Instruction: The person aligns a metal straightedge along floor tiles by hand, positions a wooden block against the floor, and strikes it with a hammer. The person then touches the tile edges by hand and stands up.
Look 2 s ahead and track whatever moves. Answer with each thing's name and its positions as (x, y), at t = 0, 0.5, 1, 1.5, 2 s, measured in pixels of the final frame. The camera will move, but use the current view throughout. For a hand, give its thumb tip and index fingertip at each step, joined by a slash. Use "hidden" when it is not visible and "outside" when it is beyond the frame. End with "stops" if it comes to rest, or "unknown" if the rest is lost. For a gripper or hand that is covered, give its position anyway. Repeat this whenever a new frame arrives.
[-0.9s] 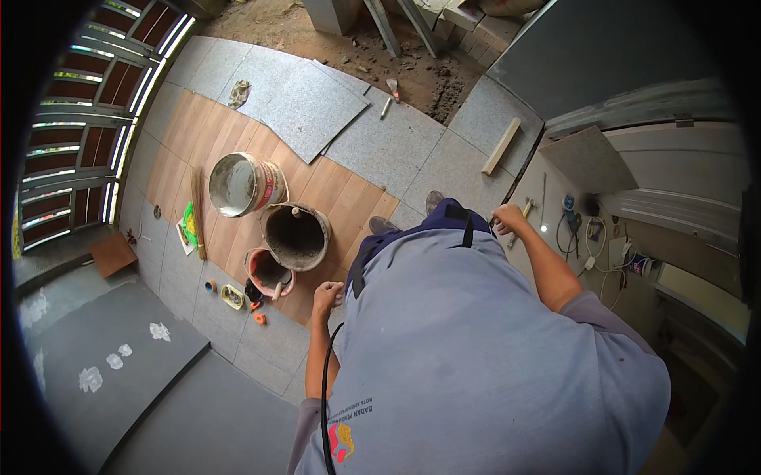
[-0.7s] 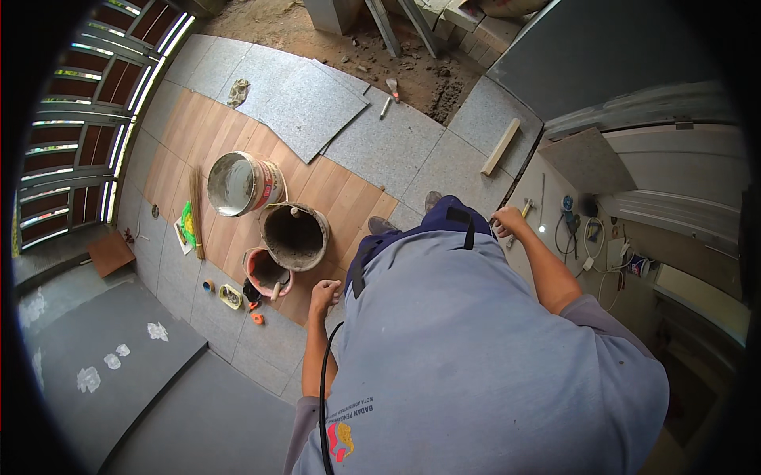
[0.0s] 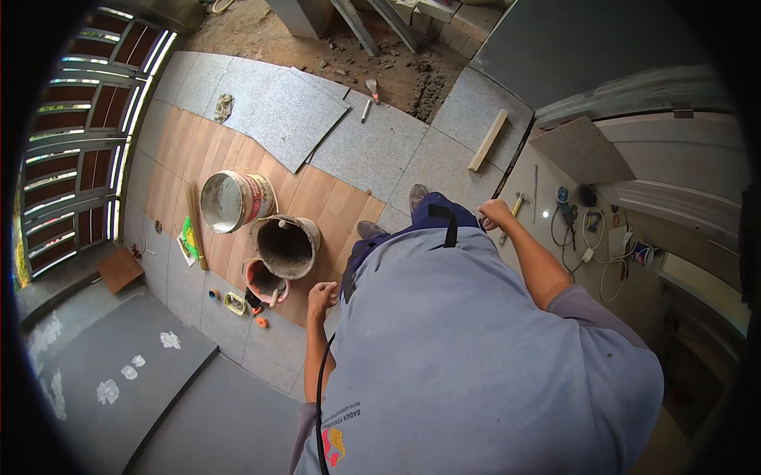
left hand: (335, 282)/(334, 285) (354, 286)/(353, 290) (333, 250)/(336, 253) (120, 277)/(235, 220) (62, 308)/outside
right hand: (480, 208)/(480, 211) (494, 195)/(495, 199) (495, 189)/(496, 194) (495, 184)/(497, 187) (498, 185)/(499, 188)

